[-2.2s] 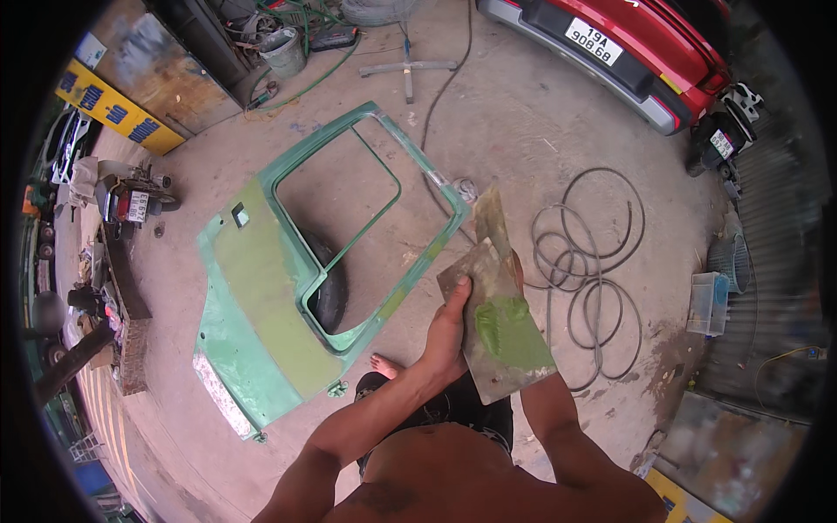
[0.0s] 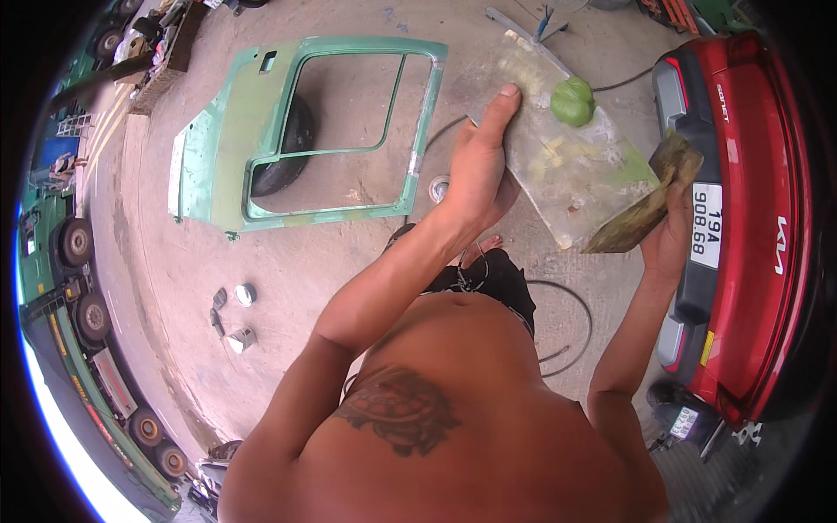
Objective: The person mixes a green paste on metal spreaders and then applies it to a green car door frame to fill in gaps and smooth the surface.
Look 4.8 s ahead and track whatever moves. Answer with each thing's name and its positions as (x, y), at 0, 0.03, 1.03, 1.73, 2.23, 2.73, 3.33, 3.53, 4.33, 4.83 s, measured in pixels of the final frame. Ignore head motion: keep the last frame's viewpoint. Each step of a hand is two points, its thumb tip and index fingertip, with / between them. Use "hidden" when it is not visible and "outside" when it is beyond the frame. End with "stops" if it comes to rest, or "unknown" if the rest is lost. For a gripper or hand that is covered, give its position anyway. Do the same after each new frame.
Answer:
grey metal spreader plate: (569, 150) (561, 142) (380, 77) (545, 232) (538, 230) stops
yellow-stained metal spreader: (647, 199) (659, 172) (409, 30) (423, 161) (427, 169) (414, 160) (430, 164) (428, 160) (441, 161) (420, 162)
left hand: (521, 95)/(542, 98) (528, 95)/(553, 103) (378, 87)/(353, 53) (525, 250)/(534, 235) (521, 247)/(537, 223) (522, 245)/(540, 222) (525, 245)/(541, 221) (525, 245)/(540, 222) (520, 245)/(538, 223) (518, 243)/(537, 222)
right hand: (671, 181)/(659, 152) (669, 157)/(655, 132) (390, 8)/(374, 32) (429, 151)/(420, 161) (435, 163)/(424, 173) (418, 148)/(414, 159) (436, 160)/(426, 171) (434, 154)/(423, 167) (446, 156)/(432, 168) (424, 151)/(416, 163)

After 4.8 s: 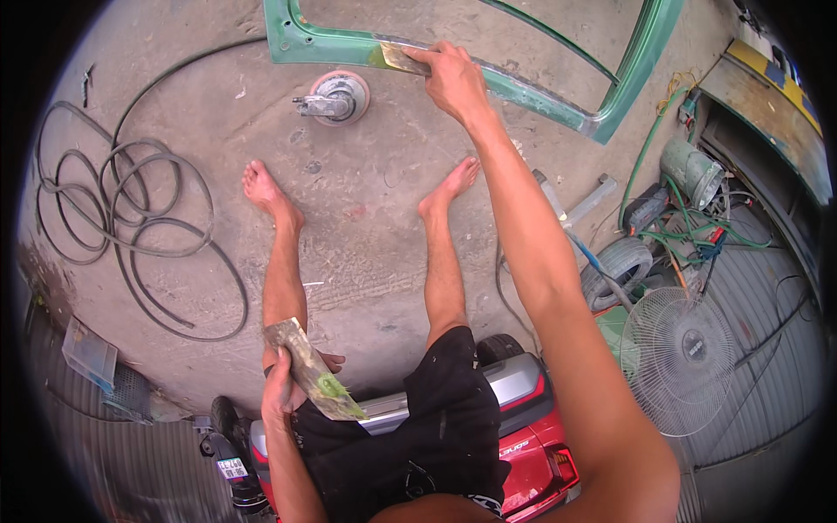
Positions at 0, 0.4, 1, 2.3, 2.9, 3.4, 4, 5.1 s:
grey metal spreader plate: (314, 371) (312, 371) (312, 372) (315, 369) (313, 373) (303, 252) (200, 253) (290, 233)
yellow-stained metal spreader: (412, 60) (415, 67) (415, 87) (410, 62) (404, 84) (414, 182) (399, 31) (498, 147)
left hand: (275, 347)/(323, 353) (275, 347)/(324, 352) (275, 347)/(322, 351) (277, 346)/(324, 349) (275, 347)/(320, 350) (241, 238)/(267, 216) (131, 244)/(149, 209) (227, 205)/(259, 174)
right hand: (438, 72)/(411, 51) (436, 80)/(409, 55) (428, 102)/(398, 72) (431, 76)/(400, 53) (416, 103)/(386, 75) (404, 219)/(382, 185) (427, 39)/(418, 34) (512, 145)/(509, 131)

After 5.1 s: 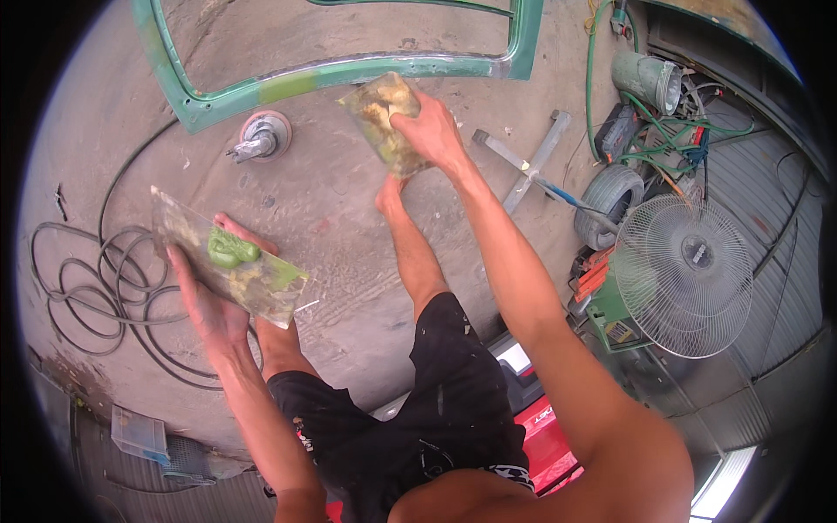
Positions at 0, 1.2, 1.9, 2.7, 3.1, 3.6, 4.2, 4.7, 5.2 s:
grey metal spreader plate: (229, 259) (626, 176) (423, 183) (431, 178) (428, 174) (434, 168) (445, 119) (395, 122) (395, 140)
yellow-stained metal spreader: (388, 123) (600, 130) (506, 81) (509, 83) (500, 76) (492, 85) (542, 70) (513, 80) (535, 74)
left hand: (176, 253)/(194, 224) (601, 182)/(641, 120) (429, 193)/(394, 181) (441, 182)/(407, 178) (437, 176)/(402, 173) (441, 165)/(411, 167) (424, 77)/(410, 80) (342, 67)/(370, 68) (337, 89)/(367, 101)
right hand: (398, 115)/(396, 104) (615, 110)/(582, 95) (517, 89)/(499, 72) (515, 90)/(503, 74) (510, 85)/(492, 68) (503, 97)/(487, 76) (563, 85)/(529, 78) (521, 91)/(510, 74) (533, 78)/(528, 67)

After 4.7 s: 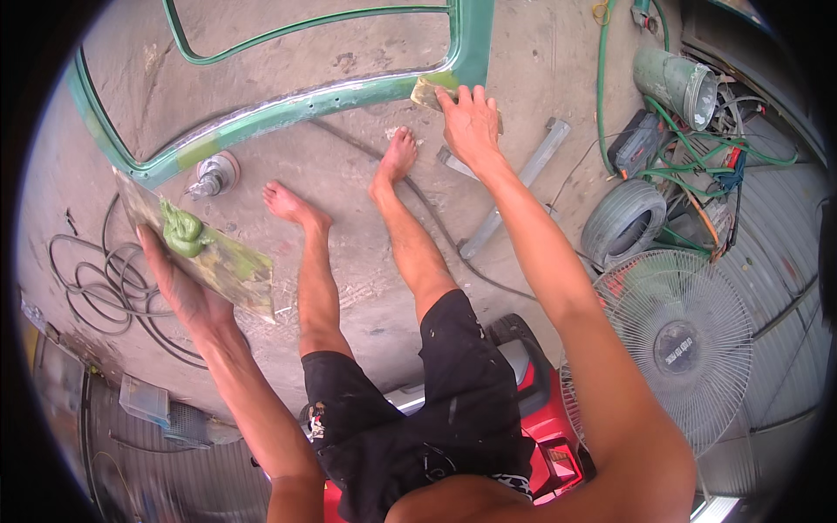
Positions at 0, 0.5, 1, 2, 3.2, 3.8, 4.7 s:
grey metal spreader plate: (199, 248) (201, 266) (195, 276) (112, 319) hidden outside hidden
yellow-stained metal spreader: (445, 98) (484, 84) (474, 87) outside outside (225, 508) hidden
left hand: (141, 226)/(165, 210) (145, 244)/(170, 242) (138, 251)/(164, 251) (132, 375)/(122, 360) unknown
right hand: (455, 112)/(442, 90) (480, 90)/(476, 76) (475, 82)/(484, 62) outside/(91, 408) unknown

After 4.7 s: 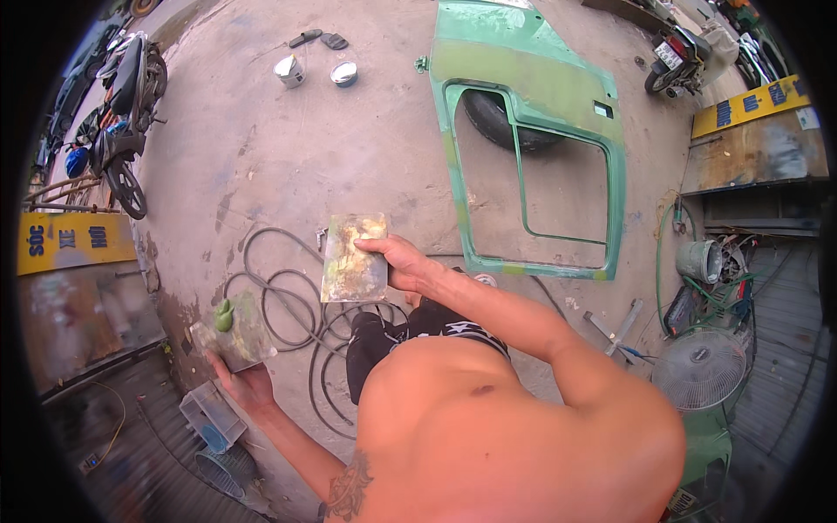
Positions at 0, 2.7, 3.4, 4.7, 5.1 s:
grey metal spreader plate: (235, 335) outside outside outside outside
yellow-stained metal spreader: (354, 258) outside outside (509, 5) (515, 11)
left hand: (208, 354)/(214, 329) outside outside outside outside
right hand: (361, 243)/(349, 239) outside outside (503, 0)/(514, 8) (509, 7)/(519, 14)

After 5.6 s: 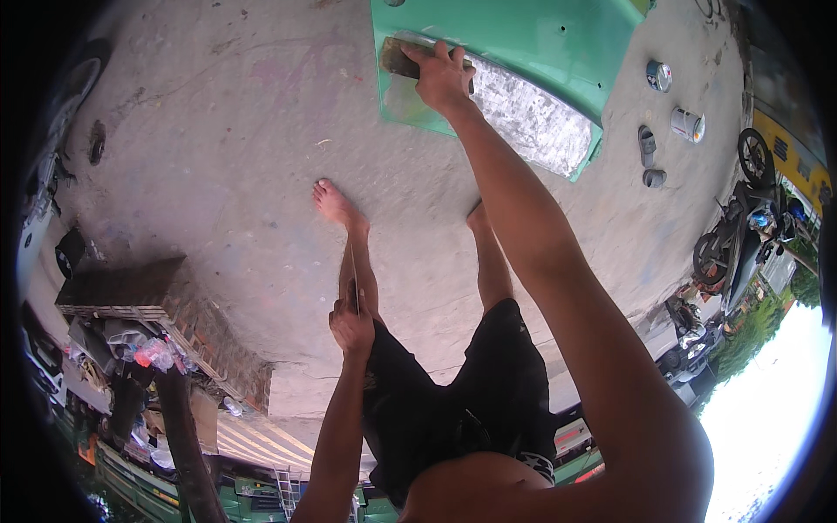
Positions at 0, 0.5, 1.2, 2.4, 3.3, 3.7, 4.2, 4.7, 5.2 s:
yellow-stained metal spreader: (418, 63) (438, 126) (447, 91) (473, 114) (415, 50) (407, 98) (469, 97) (477, 72) (457, 160)
left hand: (360, 293)/(350, 282) (357, 295)/(348, 285) (361, 291)/(353, 295) (359, 292)/(348, 288) (361, 291)/(352, 281) (360, 293)/(351, 282) (363, 290)/(356, 302) (364, 290)/(355, 301) (359, 291)/(349, 287)
right hand: (430, 74)/(408, 48) (451, 137)/(422, 113) (456, 106)/(433, 77) (481, 131)/(464, 99) (423, 61)/(405, 38) (419, 113)/(397, 87) (479, 114)/(462, 82) (487, 88)/(470, 60) (464, 168)/(447, 147)

